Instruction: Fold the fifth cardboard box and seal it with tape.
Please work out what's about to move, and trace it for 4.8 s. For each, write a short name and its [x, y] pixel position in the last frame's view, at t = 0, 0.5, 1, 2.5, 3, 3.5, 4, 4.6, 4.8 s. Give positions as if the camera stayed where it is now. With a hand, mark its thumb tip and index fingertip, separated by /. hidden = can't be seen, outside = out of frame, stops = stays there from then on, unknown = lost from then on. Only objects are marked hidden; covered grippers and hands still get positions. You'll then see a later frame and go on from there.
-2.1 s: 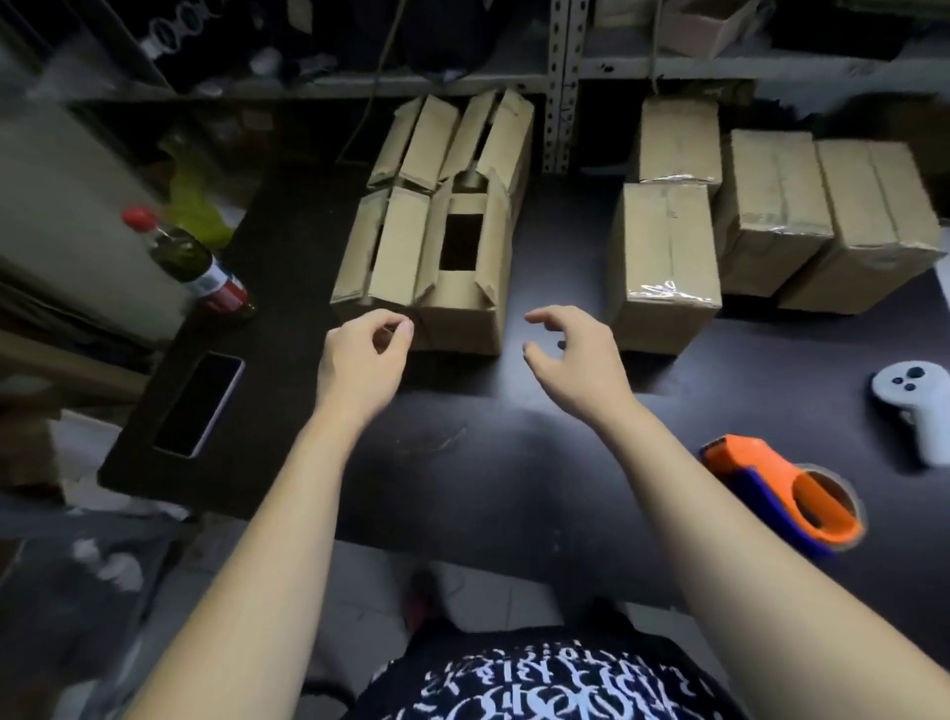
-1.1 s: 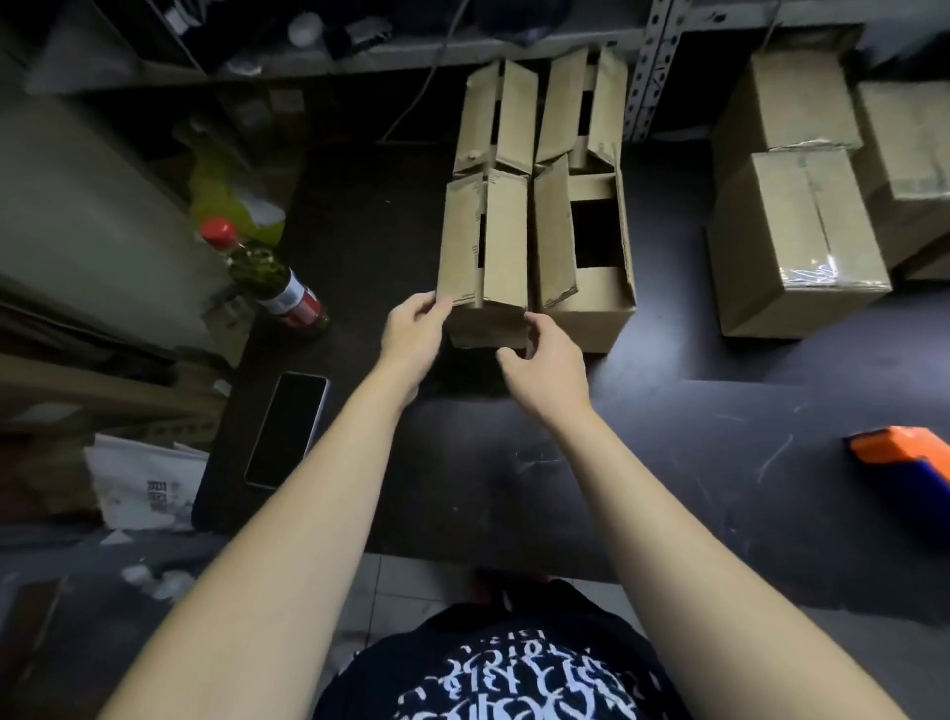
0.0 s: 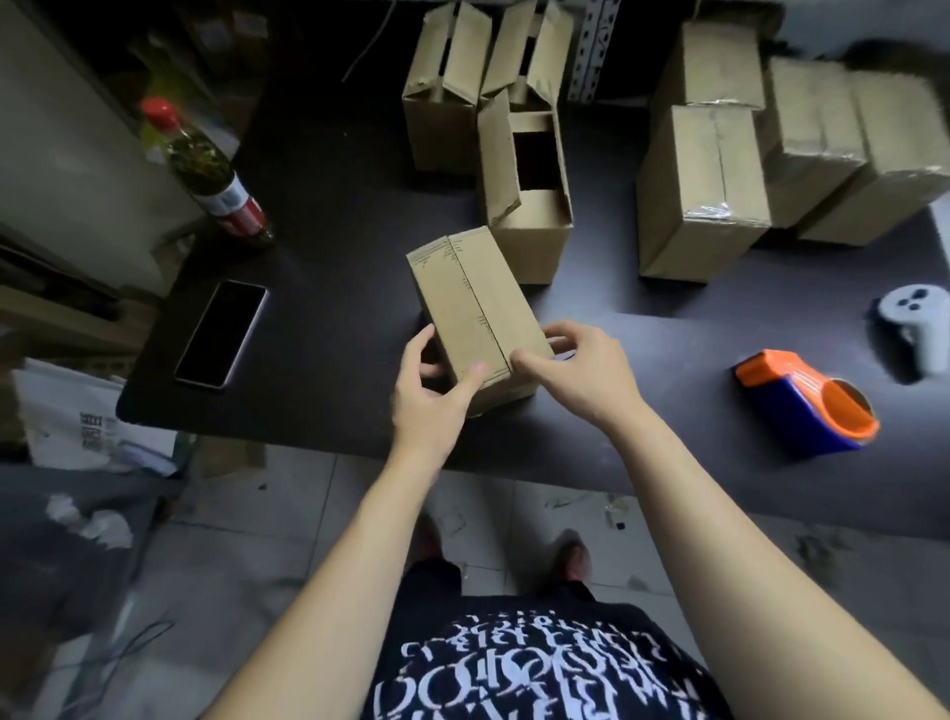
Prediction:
small brown cardboard box: [478, 316] [594, 354] [658, 356] [712, 370] [712, 370] [712, 370] [707, 368] [693, 365] [693, 364]
orange and blue tape dispenser: [807, 401] [807, 401] [807, 401] [799, 282] [745, 292] [772, 323] [764, 311] [734, 315] [726, 319]
left hand: [483, 362]/[438, 325] [591, 360]/[519, 350] [606, 331]/[564, 289] [833, 215]/[826, 171] [792, 215]/[787, 219] [715, 209]/[726, 189] [637, 364]/[626, 255] [607, 342]/[578, 295] [568, 310]/[568, 312]
right hand: [518, 352]/[527, 341] [695, 361]/[703, 337] [739, 341]/[734, 327] [837, 341]/[872, 330] [798, 351]/[815, 337] [795, 368]/[827, 342] [800, 354]/[827, 293] [777, 327]/[792, 284] [756, 333]/[784, 289]

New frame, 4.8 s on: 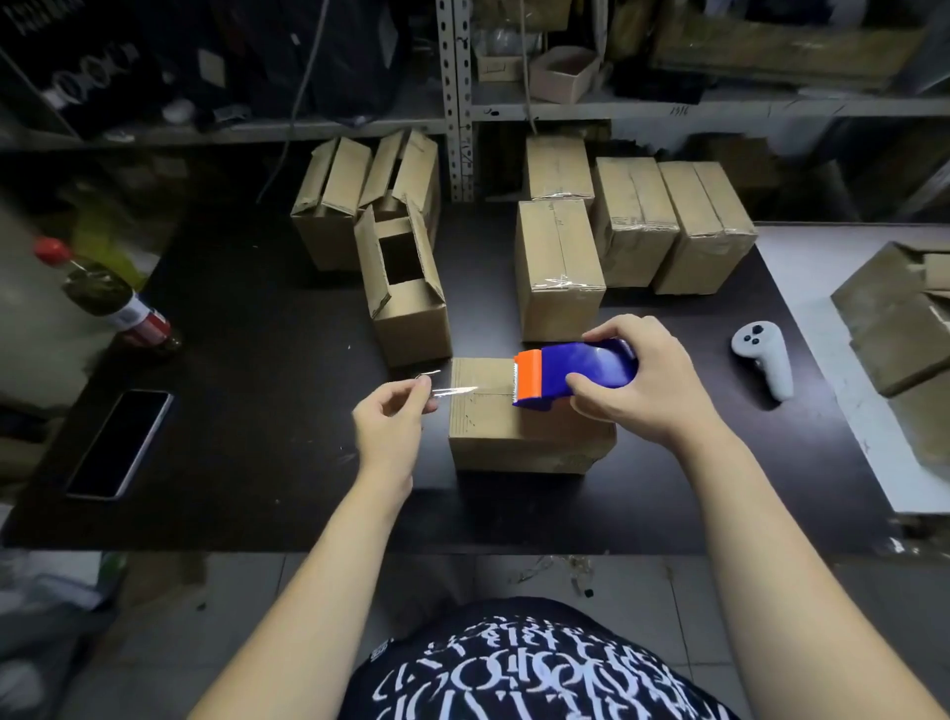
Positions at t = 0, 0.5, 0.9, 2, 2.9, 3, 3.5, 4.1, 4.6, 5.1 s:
small brown cardboard box: [527, 417] [528, 417] [532, 410] [542, 397] [557, 395] [557, 395] [554, 393] [554, 398] [564, 392] [546, 399]
orange and blue tape dispenser: [573, 373] [574, 373] [577, 370] [665, 389] [685, 420] [687, 421] [666, 429] [667, 433] [712, 405] [670, 401]
left hand: [425, 382]/[427, 383] [446, 393]/[440, 407] [479, 375]/[473, 364] [483, 367]/[481, 350] [494, 368]/[489, 351] [494, 367]/[489, 352] [494, 365]/[490, 348] [503, 371]/[492, 350] [510, 386]/[492, 377] [539, 411]/[495, 418]
right hand: [572, 383]/[586, 343] [572, 384]/[588, 340] [579, 375]/[589, 337] [668, 400]/[670, 373] [696, 428]/[722, 438] [699, 427]/[715, 444] [665, 440]/[703, 448] [661, 433]/[688, 450] [712, 414]/[731, 450] [664, 419]/[683, 442]

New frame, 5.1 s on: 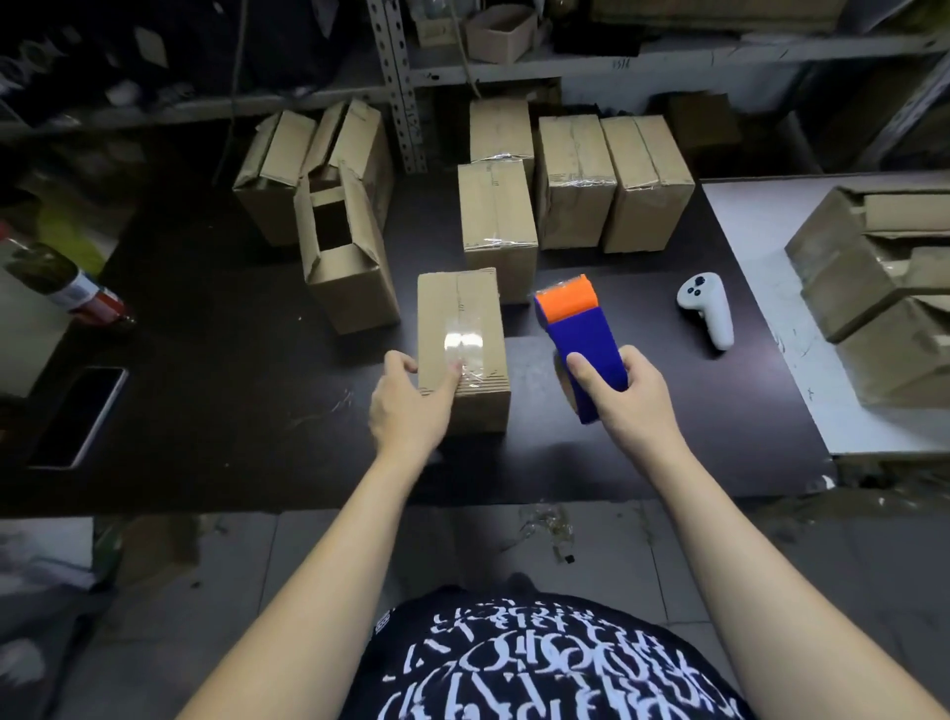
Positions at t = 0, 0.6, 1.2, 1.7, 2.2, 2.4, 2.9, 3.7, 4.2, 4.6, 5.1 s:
orange and blue tape dispenser: [580, 341] [461, 389] [470, 375] [542, 408] [554, 387] [613, 391] [530, 407] [478, 417] stops
left hand: [457, 359]/[419, 370] [455, 316]/[465, 337] [452, 301]/[464, 307] [408, 250]/[419, 250] [434, 268]/[445, 270] [451, 292]/[461, 296] [434, 294]/[449, 293] [389, 333]/[393, 328] [399, 372]/[402, 376] [409, 381]/[411, 384] [416, 402]/[413, 402]
right hand: [574, 360]/[598, 383] [490, 406]/[545, 412] [490, 406]/[552, 409] [549, 429]/[592, 444] [558, 400]/[608, 438] [617, 372]/[629, 424] [547, 379]/[559, 360] [519, 363]/[519, 378] [528, 361]/[525, 376] [520, 374]/[520, 389] [511, 387]/[527, 384]

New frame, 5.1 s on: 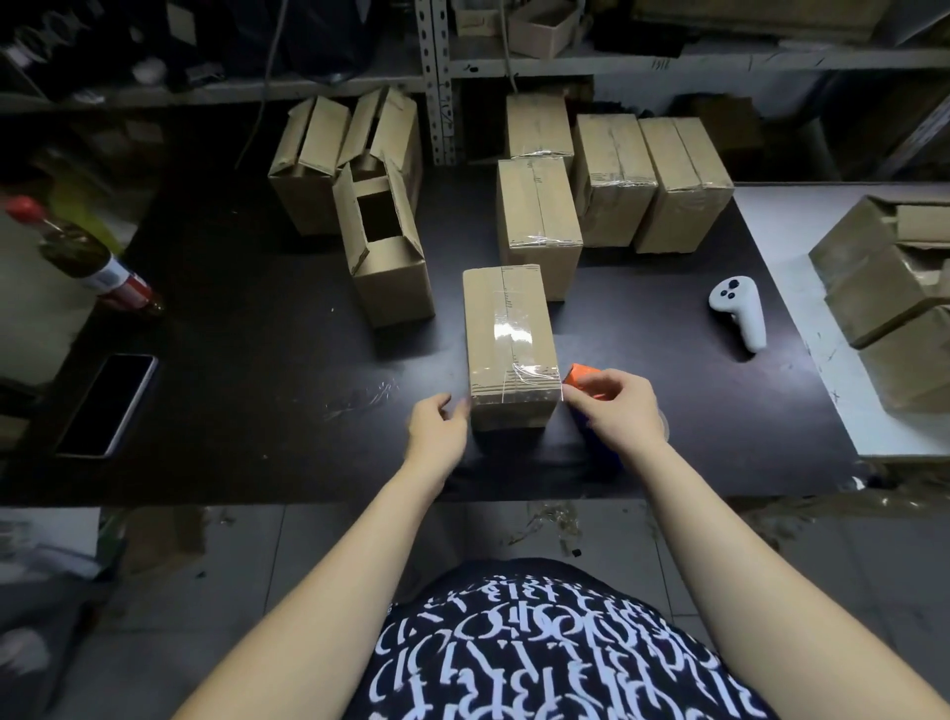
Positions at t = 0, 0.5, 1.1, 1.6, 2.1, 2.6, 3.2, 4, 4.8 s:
small brown cardboard box: [511, 344] [511, 345] [511, 341] [511, 337] [510, 337] [489, 347] [493, 348] [477, 360] [495, 362]
left hand: [463, 398]/[457, 397] [465, 406]/[477, 380] [477, 397]/[485, 386] [481, 398]/[476, 405] [479, 398]/[467, 399] [505, 429]/[502, 400] [544, 430]/[518, 399] [426, 364]/[386, 328] [440, 414]/[451, 359]
right hand: [561, 385]/[575, 382] [561, 406]/[562, 394] [559, 393]/[557, 383] [563, 375]/[553, 384] [544, 396]/[555, 382] [572, 381]/[578, 370] [564, 397]/[577, 359] [541, 367]/[555, 329] [588, 415]/[614, 411]

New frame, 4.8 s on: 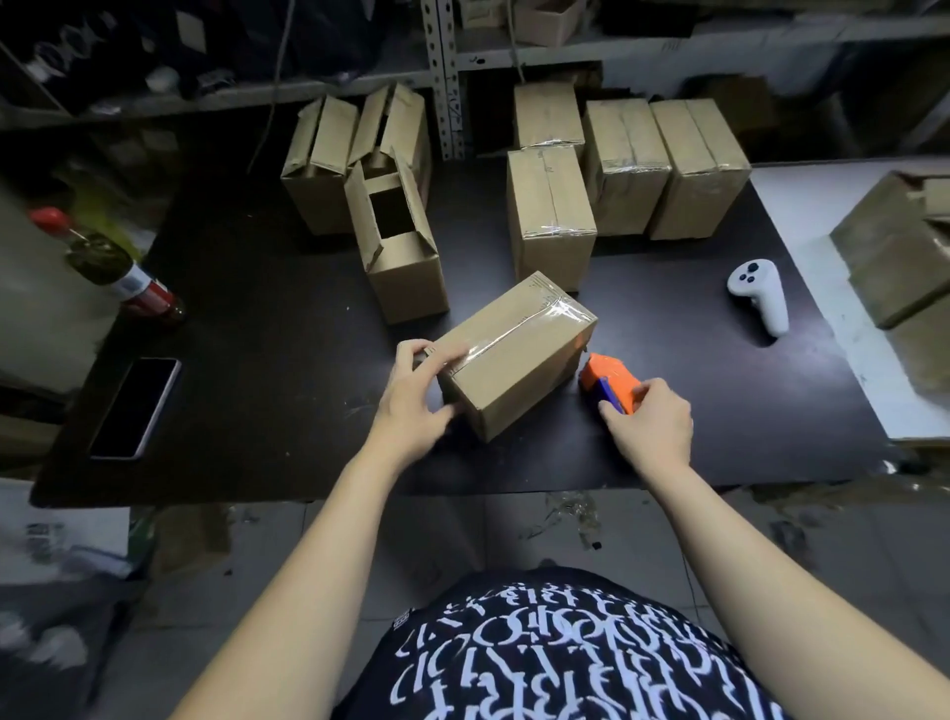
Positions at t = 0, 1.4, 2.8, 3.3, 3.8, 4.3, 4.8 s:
orange and blue tape dispenser: [616, 387] [596, 370] [617, 371] [661, 362] [637, 390] stops
left hand: [458, 408]/[467, 353] [559, 321]/[566, 328] [570, 326]/[577, 319] [559, 289]/[564, 291] [520, 313]/[529, 314] [463, 328]/[469, 326] [467, 366]/[475, 368]
right hand: [606, 405]/[633, 400] [566, 398]/[618, 377] [599, 358]/[626, 399] [636, 370]/[662, 395] [590, 348]/[568, 307] [527, 363]/[525, 364] [552, 378]/[567, 371]

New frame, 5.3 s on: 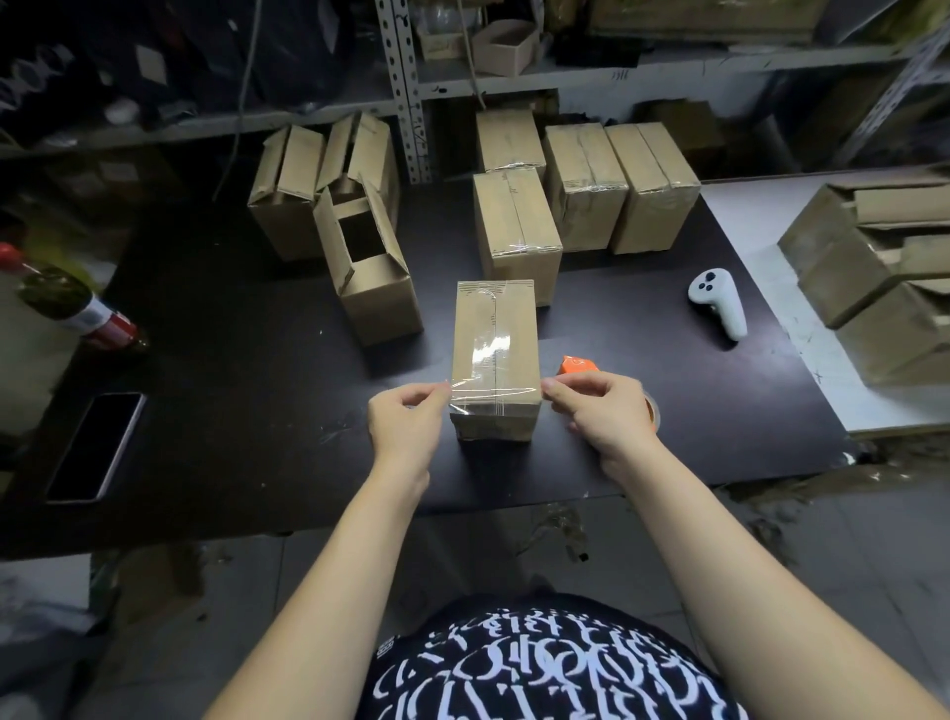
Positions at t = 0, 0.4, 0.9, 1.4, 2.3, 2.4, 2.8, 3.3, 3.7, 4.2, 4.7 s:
small brown cardboard box: [496, 358] [496, 358] [496, 358] [496, 358] [496, 356] [496, 355] [494, 356] [493, 357] [492, 355] [491, 345] [513, 320]
left hand: [446, 385]/[450, 387] [441, 382]/[443, 384] [442, 390]/[444, 394] [437, 393]/[437, 375] [456, 403]/[460, 405] [454, 402]/[458, 404] [449, 407]/[456, 401] [465, 409]/[448, 413] [456, 410]/[451, 400] [451, 403]/[451, 383] [475, 382]/[476, 359]
right hand: [545, 378]/[549, 382] [547, 376]/[548, 382] [537, 385]/[541, 387] [547, 393]/[549, 393] [539, 408]/[535, 396] [538, 408]/[535, 399] [537, 410]/[533, 397] [521, 409]/[539, 410] [522, 408]/[530, 395] [528, 401]/[536, 370] [547, 352]/[554, 358]

